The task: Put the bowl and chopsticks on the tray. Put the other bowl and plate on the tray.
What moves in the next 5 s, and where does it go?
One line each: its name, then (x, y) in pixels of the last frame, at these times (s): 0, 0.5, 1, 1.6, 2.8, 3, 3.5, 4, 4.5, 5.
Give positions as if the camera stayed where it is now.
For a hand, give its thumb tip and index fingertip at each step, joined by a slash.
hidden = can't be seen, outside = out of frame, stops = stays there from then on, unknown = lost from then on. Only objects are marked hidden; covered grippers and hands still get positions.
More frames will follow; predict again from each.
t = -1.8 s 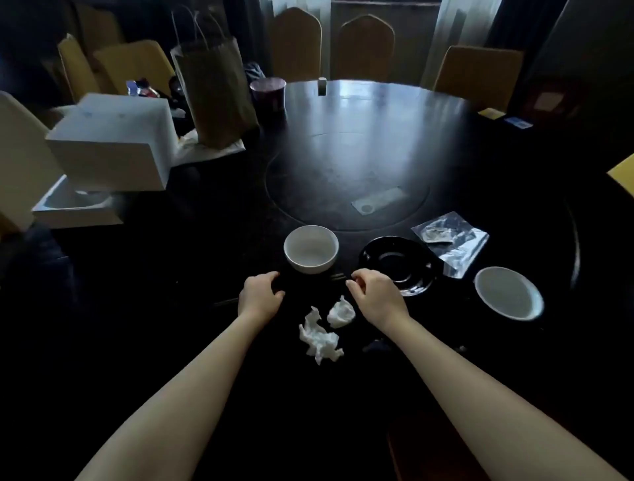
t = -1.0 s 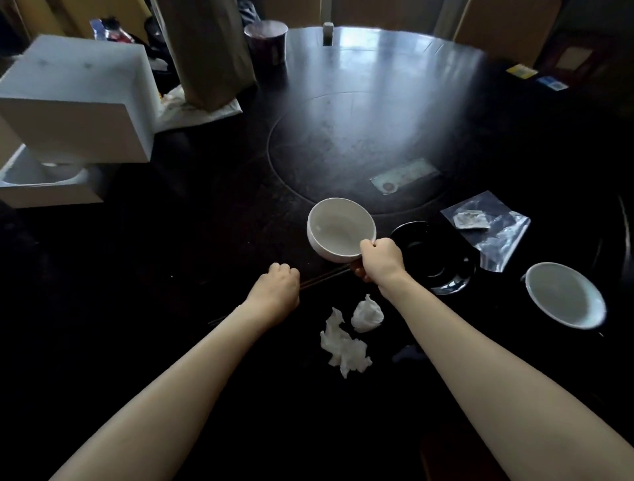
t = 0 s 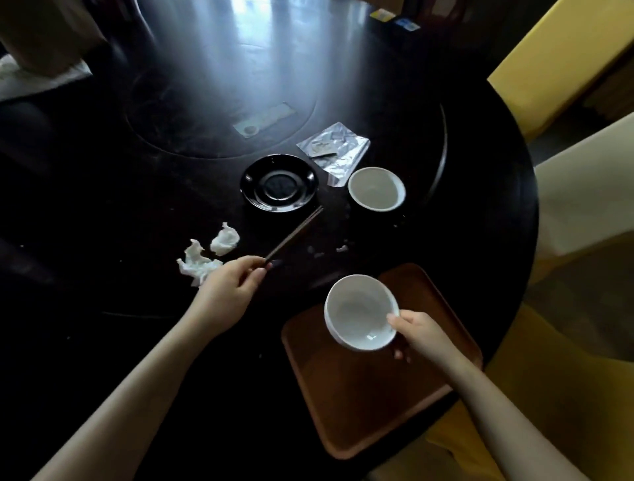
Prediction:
white bowl: (362, 312) (386, 306) (410, 287) (403, 276) (413, 300) (408, 296) stops
pair of dark chopsticks: (256, 269) (286, 352) (303, 344) (326, 324) (344, 308) (344, 306) (347, 302) (347, 302) (347, 302) hidden
black cup with white inside: (376, 192) (376, 192) (376, 192) (376, 192) (376, 192) (376, 192) (376, 192) (376, 192) (380, 189) (353, 265)
black saucer: (279, 183) (279, 183) (279, 183) (279, 183) (279, 183) (279, 183) (279, 183) (279, 183) (281, 189) (311, 341)
left hand: (263, 268)/(271, 261) (300, 338)/(295, 325) (332, 328)/(332, 308) (352, 316)/(353, 300) (347, 346)/(344, 322) (347, 341)/(343, 319) (327, 351)/(315, 344) (273, 207)/(246, 216) (267, 216)/(262, 210) (281, 372)/(273, 359)
right hand: (387, 316)/(383, 331) (408, 308)/(401, 320) (431, 293)/(422, 297) (426, 284)/(413, 292) (436, 310)/(426, 309) (428, 305)/(419, 307) (432, 264)/(438, 256) (391, 216)/(399, 216) (392, 212)/(395, 229) (383, 294)/(384, 299)

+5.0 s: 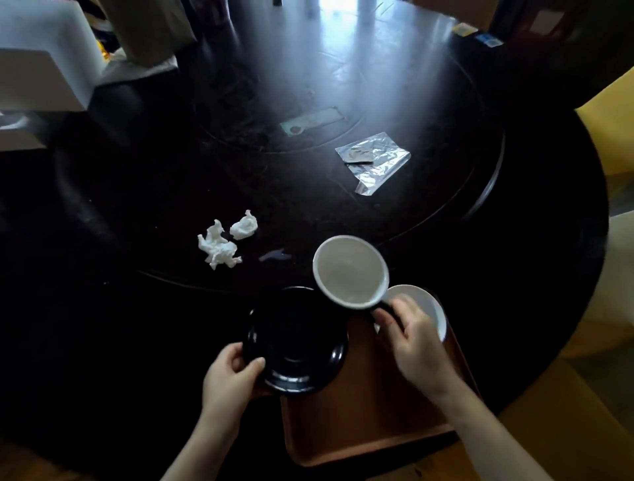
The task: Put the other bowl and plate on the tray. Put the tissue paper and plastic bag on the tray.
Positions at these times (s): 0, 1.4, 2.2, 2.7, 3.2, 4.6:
black cup with white inside: (351, 274) (325, 347) (285, 346) stops
black saucer: (295, 340) (317, 393) (280, 393) stops
larger crumpled tissue: (218, 247) (218, 247) (218, 247) (223, 248) (247, 263) (247, 263)
smaller crumpled tissue: (244, 226) (244, 226) (244, 226) (244, 226) (257, 204) (316, 224)
clear plastic bag: (374, 161) (374, 161) (374, 161) (374, 161) (374, 159) (389, 140)
left hand: (262, 361)/(258, 348) (281, 397)/(272, 374) (231, 391)/(238, 375) (230, 265)/(213, 229) (240, 208)/(245, 198) (313, 225)/(322, 213)
right hand: (375, 310)/(376, 317) (361, 367)/(360, 353) (315, 366)/(317, 355) (324, 332)/(323, 317) (363, 189)/(369, 181) (394, 138)/(390, 137)

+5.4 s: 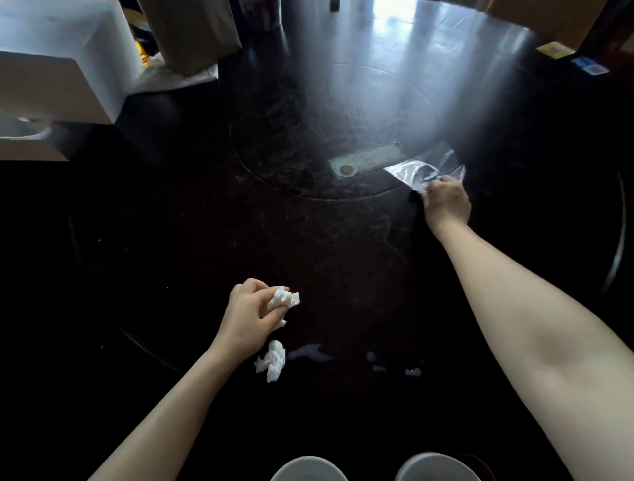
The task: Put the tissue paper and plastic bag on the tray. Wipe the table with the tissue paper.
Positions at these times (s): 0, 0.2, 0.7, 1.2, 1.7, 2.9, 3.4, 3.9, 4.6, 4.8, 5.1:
larger crumpled tissue: (271, 360) (271, 360) (280, 368) (262, 386) outside outside outside outside stops
smaller crumpled tissue: (282, 299) (281, 299) (288, 358) (275, 378) outside hidden hidden outside (321, 382) (330, 333) (298, 341)
clear plastic bag: (428, 171) (428, 171) (393, 206) (375, 313) outside outside outside outside stops
small flat packet: hidden hidden hidden (384, 359) hidden hidden hidden hidden outside stops
left hand: (288, 303)/(290, 288) (285, 302)/(289, 286) (278, 379)/(289, 341) (274, 398)/(272, 401) outside outside outside outside (278, 384)/(285, 385) (251, 347)/(245, 316) (254, 349)/(244, 313)
right hand: (427, 191)/(432, 190) (433, 190)/(435, 192) (403, 232)/(402, 228) (390, 382)/(389, 369) outside outside outside outside (336, 378)/(330, 385) (337, 331)/(337, 334) (295, 357)/(290, 348)

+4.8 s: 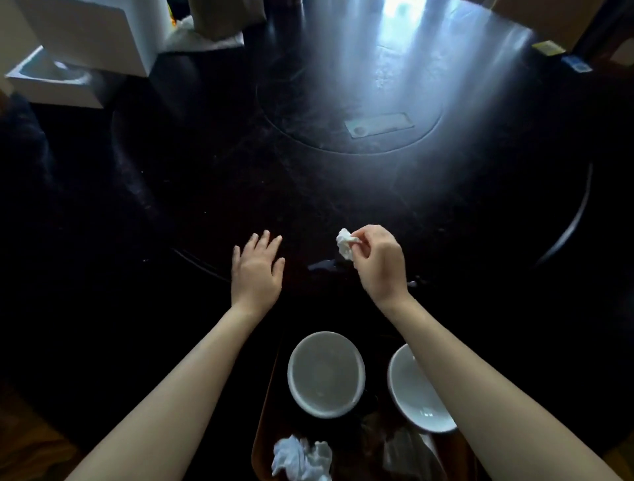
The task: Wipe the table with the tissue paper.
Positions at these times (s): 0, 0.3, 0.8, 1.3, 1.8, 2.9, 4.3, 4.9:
smaller crumpled tissue: (347, 244) (319, 254) (323, 254) (375, 275) (376, 272) (372, 291) (306, 234) (360, 330)
left hand: (280, 256)/(275, 234) (281, 261)/(273, 234) (287, 264)/(273, 235) (287, 264)/(275, 235) (295, 263)/(279, 234) (312, 279)/(304, 243) (273, 291)/(252, 251) (273, 292)/(252, 253)
right hand: (354, 241)/(354, 243) (318, 262)/(313, 257) (326, 253)/(324, 247) (387, 286)/(374, 281) (378, 281)/(368, 279) (381, 303)/(370, 304) (309, 241)/(298, 244) (366, 353)/(355, 342)

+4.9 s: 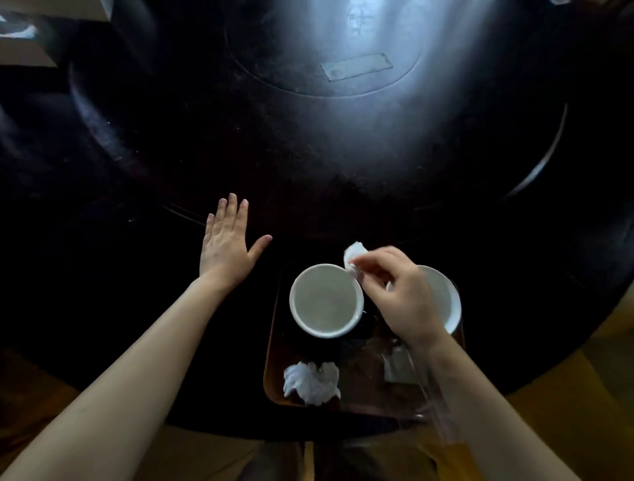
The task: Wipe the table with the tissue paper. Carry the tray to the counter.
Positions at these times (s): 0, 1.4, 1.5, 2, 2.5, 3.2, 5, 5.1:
white bowl: (441, 300) (441, 300) (441, 300) (433, 314) (453, 315) (562, 338) hidden hidden
pair of dark chopsticks: hidden hidden hidden hidden (385, 286) (473, 277) hidden hidden
black cup with white inside: (326, 301) (326, 301) (326, 301) (330, 308) (335, 316) (403, 302) hidden hidden
black saucer: (327, 346) (327, 346) (327, 346) (333, 352) (346, 366) (413, 371) hidden hidden
larger crumpled tissue: (312, 383) (312, 383) (312, 383) (318, 394) (327, 413) (362, 416) hidden hidden
smaller crumpled tissue: (355, 257) (360, 374) (360, 374) (367, 385) (381, 398) (426, 413) hidden hidden
clear plastic bag: (412, 382) (412, 382) (412, 382) (404, 388) (422, 400) (460, 429) hidden hidden
small flat packet: (400, 367) (400, 367) (400, 367) (415, 373) (435, 382) (500, 418) hidden hidden
brown tray: (367, 344) (367, 336) (368, 337) (373, 346) (387, 355) (440, 368) hidden hidden
left hand: (266, 235)/(241, 199) (271, 339)/(266, 338) (271, 340)/(267, 340) (272, 342)/(284, 338) (282, 331)/(303, 324) (329, 302)/(348, 303) unknown
right hand: (362, 273)/(351, 262) (463, 335)/(471, 349) (466, 338)/(471, 354) (472, 345)/(467, 354) (490, 339)/(476, 350) (605, 384)/(570, 385) unknown

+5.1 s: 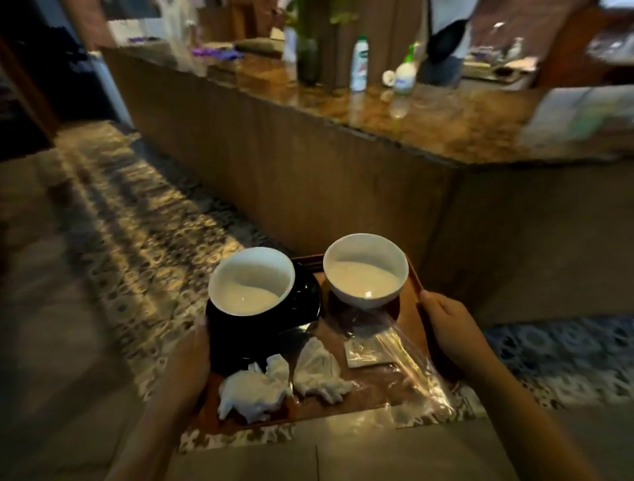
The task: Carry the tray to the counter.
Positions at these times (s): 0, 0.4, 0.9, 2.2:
white bowl: (365, 270) (437, 204) (484, 134) (470, 98)
pair of dark chopsticks: (309, 264) (392, 194) (447, 134) (447, 101)
black cup with white inside: (252, 285) (345, 191) (412, 128) (422, 98)
black saucer: (266, 321) (345, 225) (409, 157) (418, 119)
larger crumpled tissue: (255, 390) (322, 272) (386, 196) (402, 148)
smaller crumpled tissue: (320, 372) (374, 277) (428, 198) (432, 146)
clear plastic bag: (376, 366) (422, 298) (463, 214) (454, 156)
small flat packet: (368, 350) (418, 276) (467, 196) (459, 142)
brown tray: (317, 339) (383, 251) (440, 173) (438, 128)
left hand: (199, 312)/(209, 313) (305, 201)/(314, 217) (379, 136)/(381, 155) (395, 112)/(396, 121)
right hand: (423, 288)/(406, 311) (487, 238)/(473, 262) (523, 163)/(507, 180) (497, 120)/(490, 133)

